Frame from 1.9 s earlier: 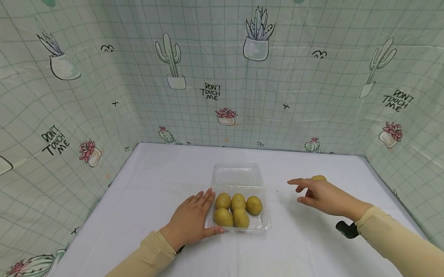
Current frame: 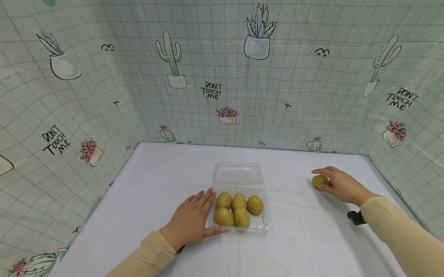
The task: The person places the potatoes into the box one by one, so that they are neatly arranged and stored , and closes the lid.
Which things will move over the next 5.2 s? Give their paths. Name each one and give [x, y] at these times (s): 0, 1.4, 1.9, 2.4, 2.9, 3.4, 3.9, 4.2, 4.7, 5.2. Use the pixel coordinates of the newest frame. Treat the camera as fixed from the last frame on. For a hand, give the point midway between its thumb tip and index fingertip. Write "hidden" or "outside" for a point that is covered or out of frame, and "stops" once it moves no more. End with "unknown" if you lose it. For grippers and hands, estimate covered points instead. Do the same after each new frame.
small yellow potato: [320, 182] [317, 187] [313, 187] [304, 186] [294, 186] [282, 189] [273, 196] [268, 201] [263, 208] [261, 211]
right hand: [317, 179] [312, 185] [308, 185] [300, 184] [290, 185] [278, 189] [270, 195] [265, 199] [260, 207] [258, 211]

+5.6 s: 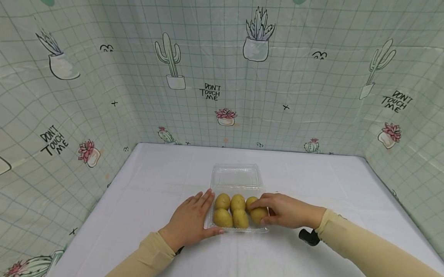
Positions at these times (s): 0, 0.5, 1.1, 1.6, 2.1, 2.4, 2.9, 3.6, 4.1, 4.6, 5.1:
clear plastic box's hinged lid: [236, 176] [236, 176] [236, 176] [236, 176] [236, 176] [236, 176] [236, 176] [236, 176] [235, 176] [236, 171] [237, 165]
right hand: [256, 216] [256, 218] [255, 217] [256, 217] [256, 215] [256, 213] [260, 202] [261, 193] [261, 191] [260, 187] [261, 181]

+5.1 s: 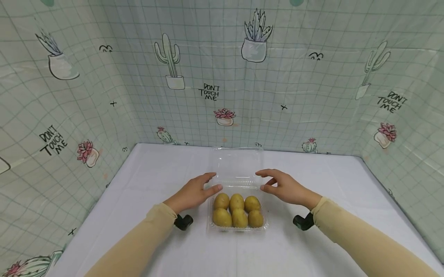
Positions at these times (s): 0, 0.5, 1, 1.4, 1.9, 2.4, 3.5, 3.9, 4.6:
clear plastic box's hinged lid: [236, 165] [238, 169] [239, 176] [239, 178] [238, 182] [239, 187] [237, 200] [238, 203] [238, 206]
left hand: [221, 179] [220, 174] [219, 184] [218, 188] [215, 189] [216, 192] [214, 205] [214, 206] [216, 209]
right hand: [260, 181] [261, 177] [268, 187] [269, 184] [270, 188] [270, 194] [272, 213] [271, 215] [267, 213]

